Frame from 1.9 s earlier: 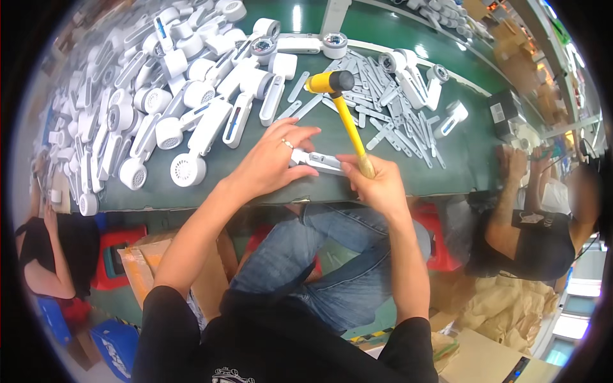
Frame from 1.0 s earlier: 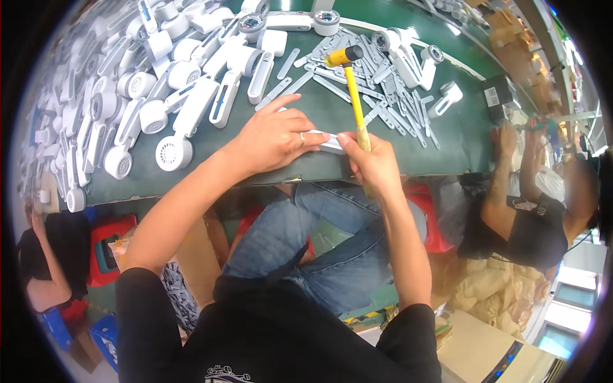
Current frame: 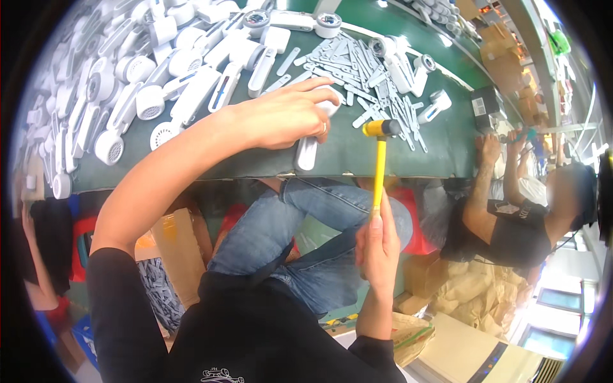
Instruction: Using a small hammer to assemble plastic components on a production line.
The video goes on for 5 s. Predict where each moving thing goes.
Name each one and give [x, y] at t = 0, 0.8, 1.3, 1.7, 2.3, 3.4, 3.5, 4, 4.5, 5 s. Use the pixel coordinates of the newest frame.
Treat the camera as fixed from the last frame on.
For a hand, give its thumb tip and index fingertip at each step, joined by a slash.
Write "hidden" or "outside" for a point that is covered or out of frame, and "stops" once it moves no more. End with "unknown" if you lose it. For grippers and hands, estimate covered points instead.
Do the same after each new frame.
yellow mallet: [379, 168] [336, 147] [448, 106] [476, 111] [355, 98] [384, 100] [390, 102] [355, 98] [333, 97] [342, 98]
white handheld fan: [313, 129] [311, 119] [151, 57] outside hidden hidden hidden hidden hidden hidden
white handheld fan: [435, 105] [435, 105] [446, 101] [454, 99] [293, 142] [295, 138] [295, 138] [286, 132] [292, 136] [298, 136]
grey plastic cover strip: [307, 151] [295, 123] [129, 79] hidden hidden hidden hidden hidden hidden hidden
grey plastic cover strip: hidden hidden hidden hidden hidden [332, 132] [337, 128] [315, 133] stops
left hand: [304, 133]/[316, 135] [286, 138]/[268, 86] [113, 114]/[108, 93] [91, 18]/[89, 15] [172, 34]/[179, 20] [308, 138]/[305, 117] [303, 137]/[298, 115] [291, 139]/[296, 91] [295, 140]/[296, 130] [300, 141]/[312, 130]
right hand: [376, 216]/[378, 189] [340, 205]/[346, 171] [422, 110]/[431, 128] [457, 126]/[455, 138] [350, 140]/[345, 127] [349, 137]/[346, 135] [355, 137]/[352, 133] [337, 138]/[332, 135] [330, 138]/[329, 136] [326, 133]/[323, 138]

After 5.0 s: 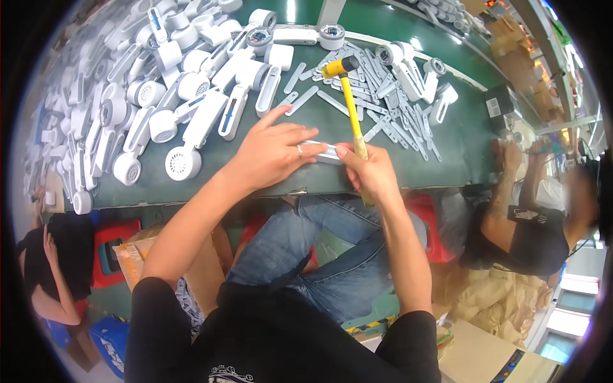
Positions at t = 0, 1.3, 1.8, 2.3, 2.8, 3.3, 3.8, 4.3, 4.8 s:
yellow mallet: [351, 111] [362, 186] [377, 183] [353, 175] [357, 178] [427, 128] [479, 90] [348, 127] [384, 99]
white handheld fan: [311, 150] [314, 150] [327, 146] [327, 146] [324, 149] [329, 145] [319, 147] [84, 45] hidden
white handheld fan: [443, 103] [443, 103] [443, 103] [443, 103] [443, 103] [443, 103] [457, 84] [307, 148] [296, 141]
grey plastic cover strip: [327, 149] [333, 151] [306, 158] [310, 152] [305, 155] [312, 152] [292, 154] hidden hidden
left hand: [311, 158]/[322, 147] [312, 156]/[326, 145] [298, 171]/[311, 146] [297, 169]/[308, 156] [297, 168]/[293, 128] [297, 171]/[303, 148] [269, 173]/[273, 156] [77, 65]/[71, 61] [135, 71]/[139, 49]
right hand: [337, 148]/[335, 152] [365, 231]/[374, 203] [376, 234]/[381, 204] [356, 226]/[367, 193] [355, 236]/[364, 199] [405, 166]/[425, 152] [459, 114]/[459, 125] [347, 170]/[347, 158] [364, 143]/[362, 128]

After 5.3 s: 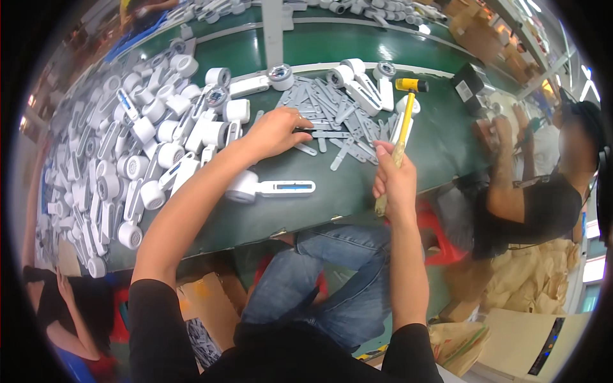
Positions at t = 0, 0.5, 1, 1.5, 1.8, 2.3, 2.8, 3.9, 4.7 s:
yellow mallet: [404, 131] [393, 123] [367, 118] [285, 152] [283, 146] [307, 140] [346, 199] [366, 200] [318, 199]
white handheld fan: [268, 188] [268, 188] [268, 188] [263, 187] [268, 186] [277, 184] [282, 182] [298, 188] [293, 177]
grey plastic cover strip: hidden [314, 125] [318, 152] [281, 184] [286, 182] [292, 181] [299, 181] [296, 213] [277, 184]
left hand: [305, 139]/[307, 128] [302, 121]/[304, 116] [283, 174]/[285, 162] [270, 193]/[263, 159] [274, 192]/[272, 184] [279, 194]/[289, 178] [280, 190]/[291, 179] [287, 199]/[302, 195] [269, 200]/[273, 186]
right hand: [378, 148]/[373, 146] [370, 146]/[363, 146] [334, 158]/[331, 158] [299, 185]/[299, 180] [298, 178]/[305, 174] [299, 176]/[303, 181] [354, 247]/[355, 217] [367, 246]/[366, 218] [325, 242]/[331, 213]

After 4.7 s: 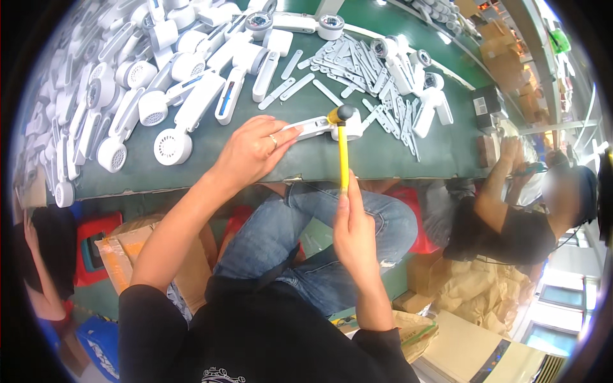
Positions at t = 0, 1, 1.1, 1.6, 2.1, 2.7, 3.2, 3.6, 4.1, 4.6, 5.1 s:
yellow mallet: [343, 155] [454, 117] [452, 117] [401, 93] [394, 99] [399, 96] [387, 82] [344, 102] [336, 99] [349, 111] [374, 171]
white handheld fan: [321, 126] [223, 69] [190, 49] [101, 9] hidden hidden hidden hidden hidden hidden hidden
white handheld fan: [426, 111] [444, 107] [442, 106] [353, 107] [295, 153] [295, 153] [295, 153] [291, 140] [296, 141] [301, 142] [304, 141]
grey plastic cover strip: [305, 128] [193, 95] [161, 80] hidden hidden hidden hidden hidden hidden hidden hidden
grey plastic cover strip: hidden hidden hidden hidden hidden hidden [339, 115] [312, 141] [317, 142] [320, 144] [324, 145]
left hand: [290, 143]/[301, 129] [186, 125]/[181, 99] [157, 107]/[147, 82] [101, 20]/[92, 17] [280, 63]/[291, 54] [325, 72]/[327, 71] [324, 110]/[321, 102] [291, 146]/[295, 104] [298, 148]/[301, 137] [299, 146]/[307, 135] [304, 146]/[316, 142]
right hand: [341, 200]/[350, 173] [425, 126]/[433, 138] [432, 130]/[439, 141] [394, 136]/[398, 151] [375, 125]/[366, 125] [379, 121]/[370, 116] [357, 121]/[349, 116] [335, 147]/[327, 143] [334, 147]/[329, 143] [331, 147]/[325, 147] [373, 219]/[375, 192]

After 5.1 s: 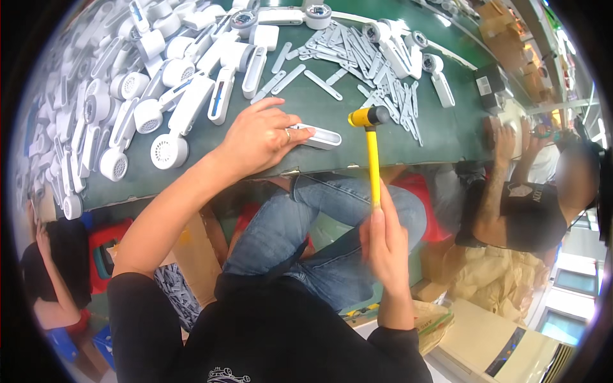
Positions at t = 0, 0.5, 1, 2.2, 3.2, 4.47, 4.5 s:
yellow mallet: [373, 159] [373, 169] [381, 164] [318, 153] [498, 106] [418, 105] [419, 104]
white handheld fan: [299, 134] [300, 133] [316, 135] [312, 116] [300, 114] hidden hidden
white handheld fan: hidden [451, 91] [451, 91] [451, 91] [461, 83] [291, 133] [291, 133]
grey plastic cover strip: [320, 136] [321, 135] [328, 150] [287, 126] [280, 129] hidden hidden
left hand: [299, 139]/[312, 135] [300, 140]/[312, 134] [304, 139]/[325, 133] [280, 140]/[265, 87] [249, 153]/[252, 133] [298, 58]/[299, 52] [300, 59]/[300, 53]
right hand: [374, 209]/[376, 180] [364, 220]/[371, 190] [378, 214]/[381, 186] [329, 204]/[336, 165] [465, 120]/[463, 129] [394, 119]/[386, 112] [394, 120]/[386, 113]

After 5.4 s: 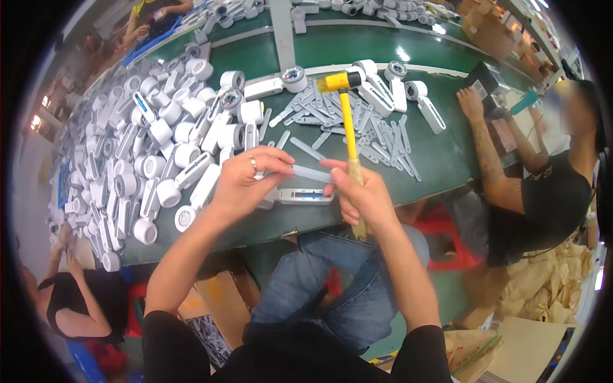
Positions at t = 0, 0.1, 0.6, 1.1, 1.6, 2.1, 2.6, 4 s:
yellow mallet: [349, 132] [338, 134] [319, 156] [320, 158] [329, 154] [366, 217] [351, 217] [334, 209]
white handheld fan: [289, 196] [289, 196] [285, 196] [289, 195] [295, 193] [301, 193] [299, 192] [321, 183]
grey plastic cover strip: [310, 173] [308, 181] [304, 194] [307, 193] [309, 191] [317, 192] [314, 191] [300, 189]
left hand: [282, 174]/[286, 167] [289, 185]/[294, 173] [292, 205]/[285, 178] [291, 204]/[289, 193] [298, 203]/[305, 190] [300, 200]/[309, 192] [298, 201]/[308, 192] [294, 202]/[273, 158]
right hand: [335, 172]/[325, 169] [326, 180]/[319, 177] [319, 195]/[319, 188] [321, 194]/[324, 191] [319, 190]/[320, 192] [366, 262]/[369, 234] [362, 263]/[368, 233] [347, 251]/[347, 219]

